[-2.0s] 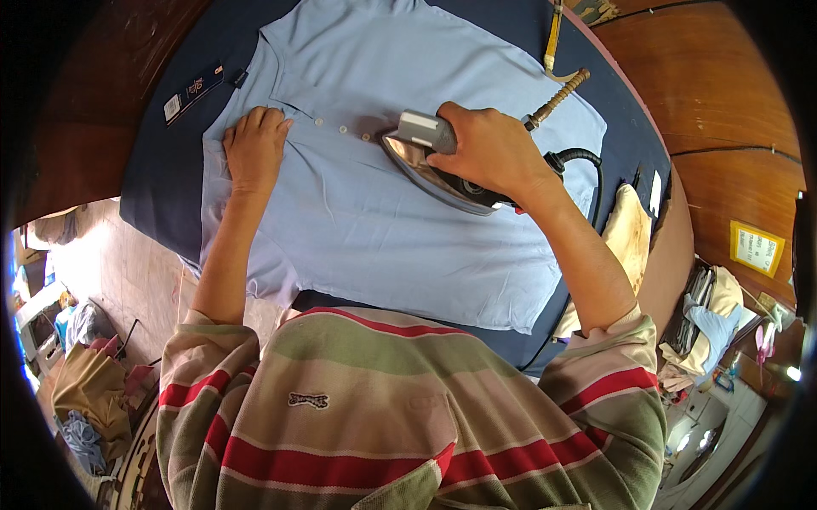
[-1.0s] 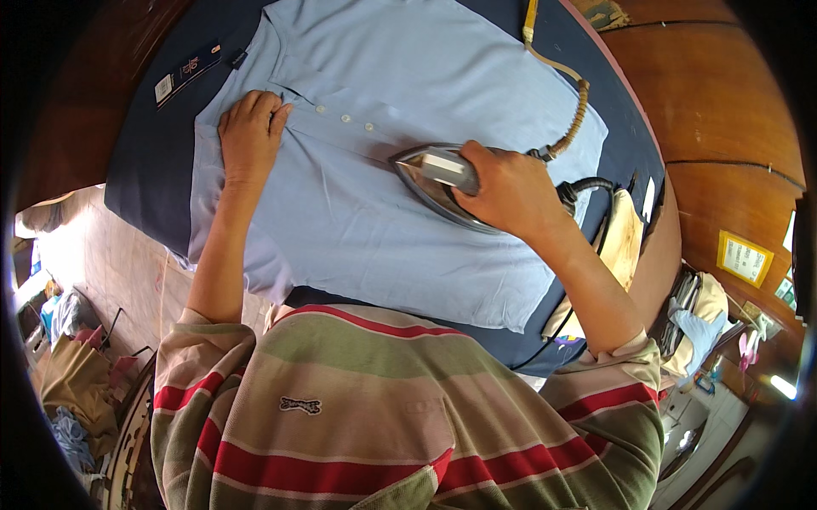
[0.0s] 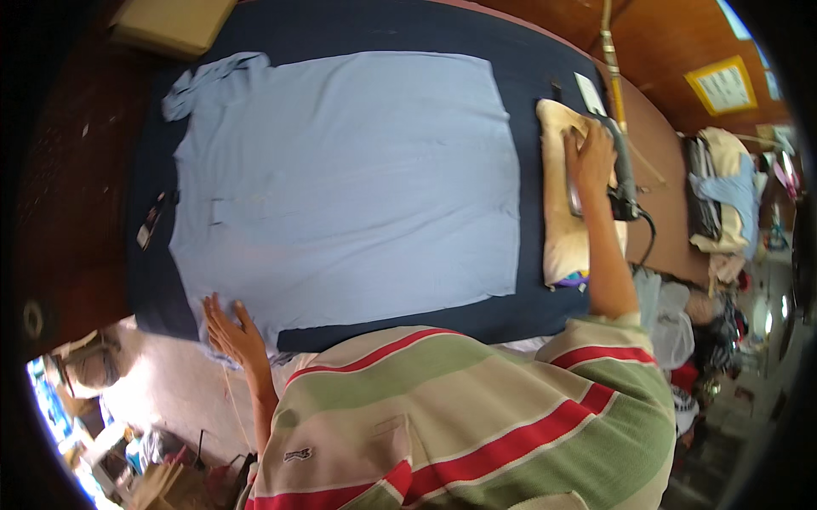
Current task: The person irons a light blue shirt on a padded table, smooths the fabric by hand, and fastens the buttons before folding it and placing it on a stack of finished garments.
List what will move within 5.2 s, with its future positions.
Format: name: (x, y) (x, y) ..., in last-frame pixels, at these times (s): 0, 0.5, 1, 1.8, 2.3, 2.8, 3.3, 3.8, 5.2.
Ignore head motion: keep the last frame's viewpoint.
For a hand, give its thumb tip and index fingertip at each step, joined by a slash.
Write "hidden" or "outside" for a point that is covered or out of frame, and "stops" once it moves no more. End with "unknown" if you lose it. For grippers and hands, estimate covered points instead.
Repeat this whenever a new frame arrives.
light blue buttoned shirt: (347, 191) (331, 187) (332, 201) (325, 203) (324, 200) (327, 203) (329, 204) (334, 203) (358, 186)
left hand: (238, 302)/(216, 294) (203, 295)/(189, 306) (201, 289)/(187, 283) (306, 214)/(306, 193) (300, 193)/(299, 192) (316, 205)/(312, 192) (316, 201)/(310, 192) (317, 200)/(312, 191) (259, 75)/(251, 78)
right hand: (566, 131)/(584, 121) (514, 148)/(525, 147) (487, 178)/(501, 149) (355, 207)/(352, 195) (341, 195)/(343, 184) (331, 199)/(331, 193) (328, 198)/(333, 191) (329, 196)/(331, 186) (498, 66)/(507, 69)

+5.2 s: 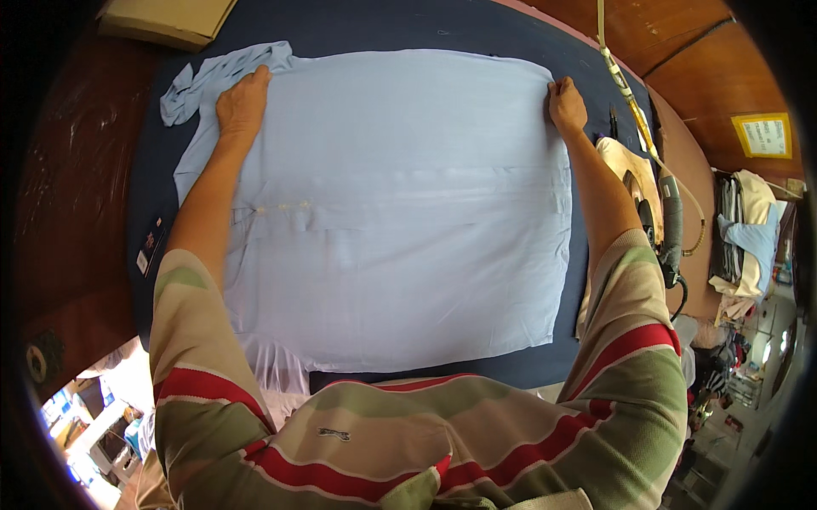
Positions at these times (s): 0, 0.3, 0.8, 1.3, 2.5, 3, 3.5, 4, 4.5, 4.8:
steam iron with grey handle: (654, 227) (654, 227) (654, 227) (626, 230) (251, 302) (216, 317) (216, 329) (259, 338) (220, 315) (220, 290)
light blue buttoned shirt: (383, 207) (381, 209) (368, 211) (368, 211) (335, 245) (295, 273) stops
left hand: (269, 76)/(260, 79) (250, 90)/(242, 83) (242, 208)/(225, 178) (263, 252)/(245, 226) (207, 256)/(198, 255) (224, 322)/(226, 326) (223, 324)/(230, 329) unknown
right hand: (548, 82)/(556, 85) (561, 97)/(568, 93) (614, 175)/(639, 154) (638, 209)/(647, 185) (212, 302)/(239, 252) (178, 318)/(192, 277) (187, 336)/(192, 295) (232, 337)/(246, 294) (186, 303)/(208, 262) (181, 264)/(205, 229)

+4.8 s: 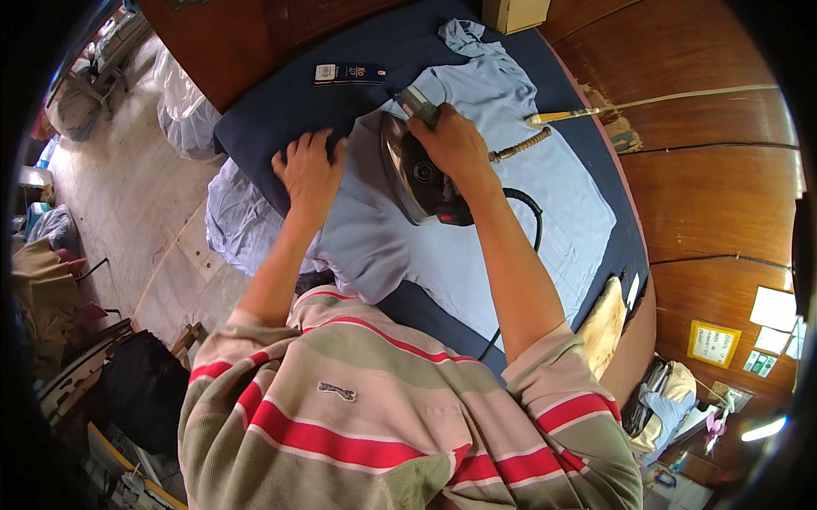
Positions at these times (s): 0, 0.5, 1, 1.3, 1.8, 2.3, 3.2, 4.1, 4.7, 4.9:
steam iron with grey handle: (421, 166) (413, 153) (386, 149) (448, 224) (468, 303) (539, 290) (457, 310) (524, 281) (479, 331) (458, 302)
left hand: (339, 144)/(329, 136) (349, 118)/(343, 122) (314, 143)/(310, 133) (367, 207)/(365, 191) (375, 273)/(378, 270) (429, 333)/(451, 304) (386, 274)/(389, 260) (460, 373)/(479, 352) (370, 274)/(377, 269) (374, 274)/(379, 263)
right hand: (410, 119)/(438, 123) (395, 109)/(421, 109) (355, 115)/(380, 99) (438, 199)/(460, 181) (457, 305)/(469, 276) (542, 272)/(555, 255) (442, 309)/(457, 283) (520, 263)/(528, 240) (460, 330)/(479, 307) (435, 303)/(454, 284)

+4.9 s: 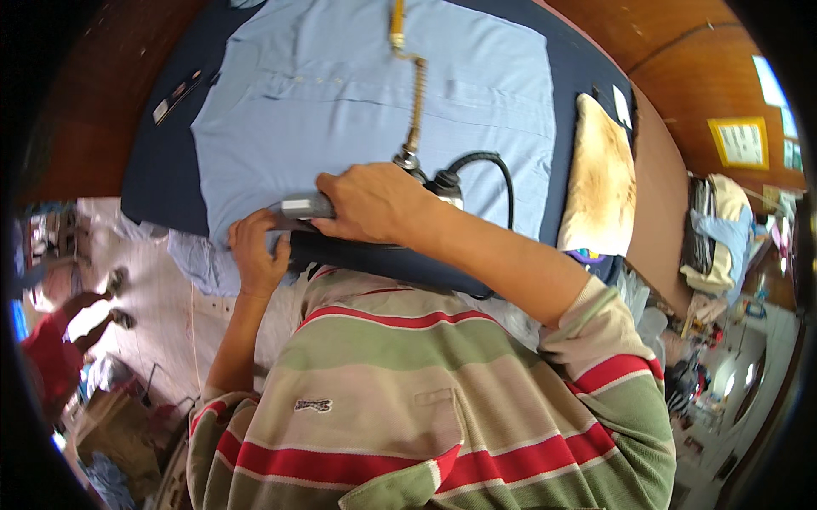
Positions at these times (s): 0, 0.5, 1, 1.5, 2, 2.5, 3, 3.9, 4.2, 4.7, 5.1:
steam iron with grey handle: (357, 210) (516, 160) (496, 147) (532, 208) (550, 204) (489, 156) (444, 199) (534, 184) (540, 229) (528, 192) (410, 143)
light blue buttoned shirt: (377, 117) (377, 117) (377, 134) (378, 125) stops
left hand: (281, 232)/(275, 220) (460, 240)/(476, 217) (519, 246)/(523, 243) (490, 274)/(504, 266) (478, 271)/(493, 240) (475, 282)/(491, 253) (333, 200)/(330, 181) (334, 188)/(327, 154) (330, 192)/(324, 159) (272, 134)/(260, 111) (259, 126)/(249, 104)
right hand: (314, 227)/(338, 195) (510, 122)/(529, 122) (478, 112)/(498, 108) (538, 169)/(552, 181) (570, 154)/(578, 170) (474, 125)/(495, 125) (420, 203)/(433, 180) (532, 154)/(544, 150) (552, 199)/(561, 201) (532, 173)/(542, 163) (400, 127)/(416, 113)

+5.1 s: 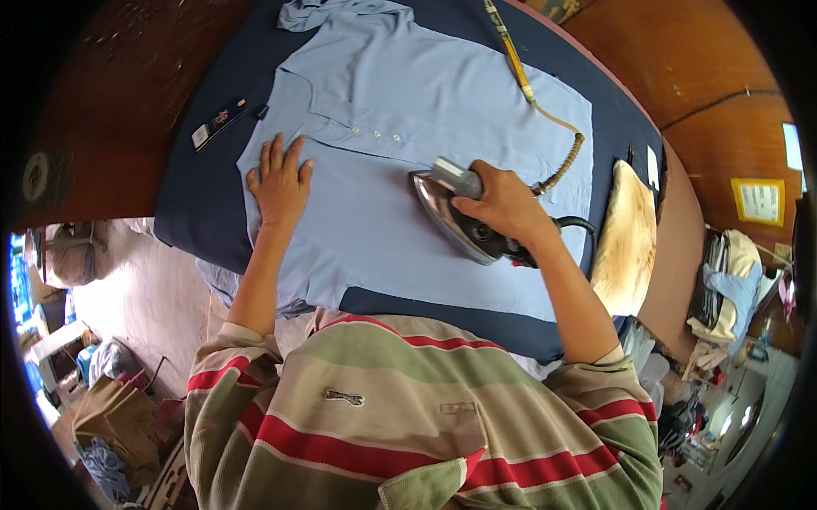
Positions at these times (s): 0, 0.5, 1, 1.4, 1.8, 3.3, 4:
steam iron with grey handle: (466, 217) (341, 207) (353, 164) (277, 148) (279, 138) (267, 105) (510, 125)
left hand: (308, 163)/(299, 138) (248, 176)/(229, 170) (249, 165)/(242, 169) (251, 168)/(246, 166) (250, 165)/(247, 165) (246, 177)/(243, 175) (243, 163)/(233, 150)
right hand: (459, 201)/(473, 184) (324, 200)/(335, 176) (334, 144)/(374, 125) (254, 133)/(290, 110) (262, 122)/(298, 104) (285, 123)/(276, 106) (512, 97)/(527, 78)

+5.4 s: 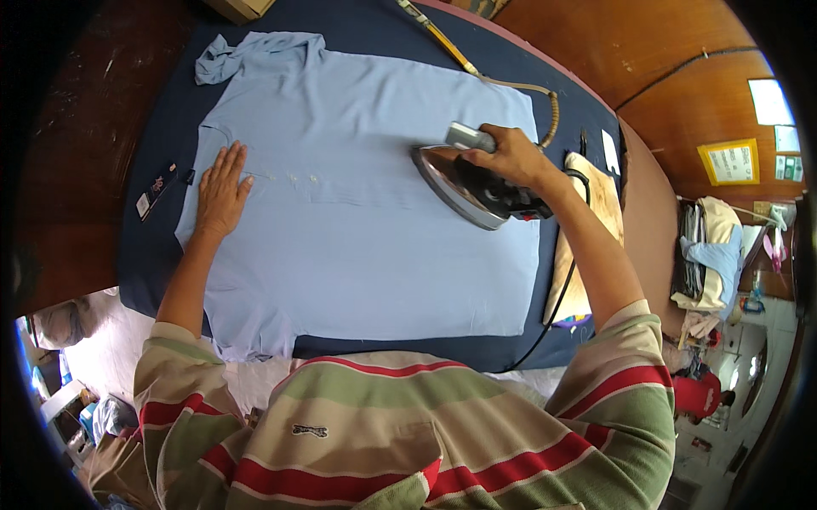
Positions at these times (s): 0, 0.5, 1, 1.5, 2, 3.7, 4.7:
steam iron with grey handle: (472, 182) (501, 195) (601, 228) (604, 224) (607, 231) stops
left hand: (247, 177)/(242, 147) (251, 182)/(246, 149) (254, 178)/(247, 149) (246, 184)/(239, 155) (261, 175)/(255, 144) (332, 200)/(328, 200) (337, 201)/(336, 198)
right hand: (466, 154)/(477, 144) (506, 175)/(514, 160) (612, 197)/(617, 199) (623, 202)/(643, 195) (509, 198)/(524, 172) (364, 213)/(362, 203) (365, 206)/(360, 199)

